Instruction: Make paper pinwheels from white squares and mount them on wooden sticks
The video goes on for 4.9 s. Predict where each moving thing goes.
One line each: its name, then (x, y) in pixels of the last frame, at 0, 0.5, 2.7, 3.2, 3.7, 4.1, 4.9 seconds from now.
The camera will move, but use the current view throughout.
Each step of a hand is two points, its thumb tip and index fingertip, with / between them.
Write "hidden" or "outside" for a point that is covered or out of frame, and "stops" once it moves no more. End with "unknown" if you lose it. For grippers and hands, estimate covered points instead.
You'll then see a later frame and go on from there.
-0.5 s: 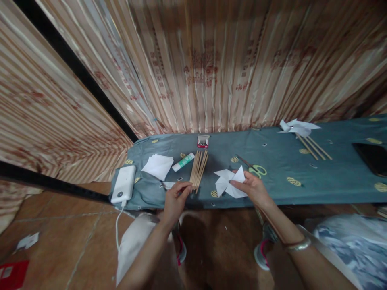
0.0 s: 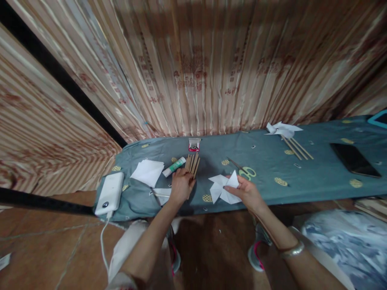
white paper pinwheel: (224, 188) (233, 196) (214, 194) (216, 195) (215, 189) stops
wooden stick: hidden (207, 194) hidden hidden (216, 220) (214, 222) (212, 222)
left hand: (194, 180)/(196, 179) (204, 201)/(204, 203) unknown
right hand: (225, 187)/(227, 179) (234, 195)/(234, 188) (226, 195)/(215, 185) (223, 193)/(217, 186) (217, 187)/(217, 186) (215, 187)/(216, 185) (213, 183)/(215, 181)

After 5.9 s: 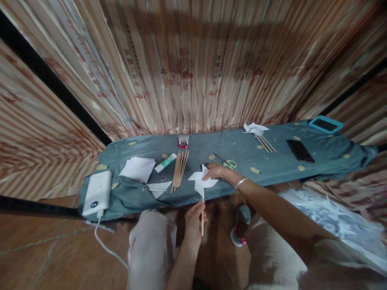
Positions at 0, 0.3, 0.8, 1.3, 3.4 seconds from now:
white paper pinwheel: (204, 181) (205, 181) (206, 181) (205, 189) (205, 184)

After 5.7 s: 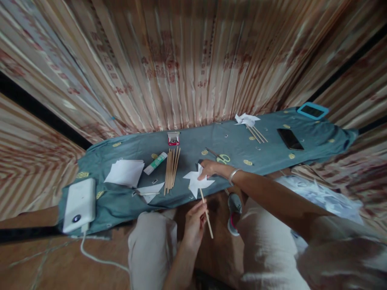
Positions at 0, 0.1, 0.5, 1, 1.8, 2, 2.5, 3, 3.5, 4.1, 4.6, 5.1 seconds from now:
white paper pinwheel: hidden hidden (198, 180) (198, 180) (198, 178) (197, 178) (199, 179) (199, 179) (199, 166) (205, 145) stops
wooden stick: (205, 208) (205, 208) (208, 206) (198, 208) (197, 206) (198, 206) (201, 206) (201, 207) (199, 197) (203, 168) stops
left hand: (210, 205)/(205, 200) (210, 205)/(205, 200) (211, 204)/(208, 200) (202, 205)/(201, 203) (201, 204)/(200, 200) (203, 204)/(201, 201) (205, 203)/(203, 200) (204, 202)/(203, 200) (203, 191)/(201, 188) (208, 166)/(205, 166) (206, 167)/(203, 167) (205, 169)/(201, 168)

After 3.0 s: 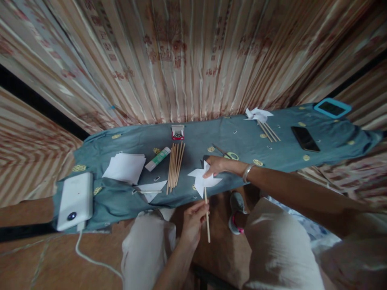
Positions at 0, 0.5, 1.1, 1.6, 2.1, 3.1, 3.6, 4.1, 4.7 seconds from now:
white paper pinwheel: (204, 178) (206, 165) (214, 141) (213, 142) (213, 141) stops
wooden stick: (207, 209) (206, 200) (211, 168) (209, 169) (207, 167) (204, 164) stops
left hand: (211, 205)/(208, 201) (212, 195)/(207, 189) (217, 166)/(212, 164) (214, 167)/(210, 166) (213, 169)/(208, 166) stops
right hand: (204, 182)/(205, 173) (216, 155)/(213, 162) (216, 159)/(212, 159) (210, 158)/(207, 162) (212, 156)/(208, 155) (216, 151)/(216, 153) (212, 153)/(211, 154) (228, 141)/(229, 143) (224, 143)/(228, 144)

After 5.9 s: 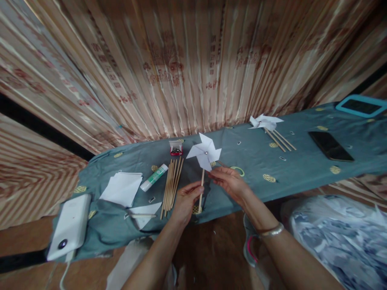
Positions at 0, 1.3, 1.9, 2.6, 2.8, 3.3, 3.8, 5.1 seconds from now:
right hand: (211, 172)/(212, 173) (225, 159)/(225, 156) (220, 163)/(220, 163) (216, 168)/(213, 168) (214, 169)/(211, 169) (215, 169)/(212, 170) (227, 157)/(225, 154) (221, 164)/(221, 165)

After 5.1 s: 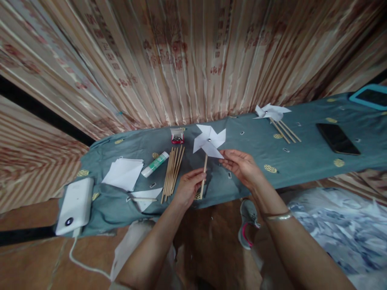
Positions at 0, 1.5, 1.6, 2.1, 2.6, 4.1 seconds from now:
white paper pinwheel: (209, 140) (209, 141) (209, 141) (213, 142) (209, 141) (217, 139)
right hand: (222, 152)/(223, 153) (214, 159)/(210, 160) (213, 160)/(209, 161) (234, 145)/(234, 143) (227, 149)/(226, 149) (209, 164)/(211, 167)

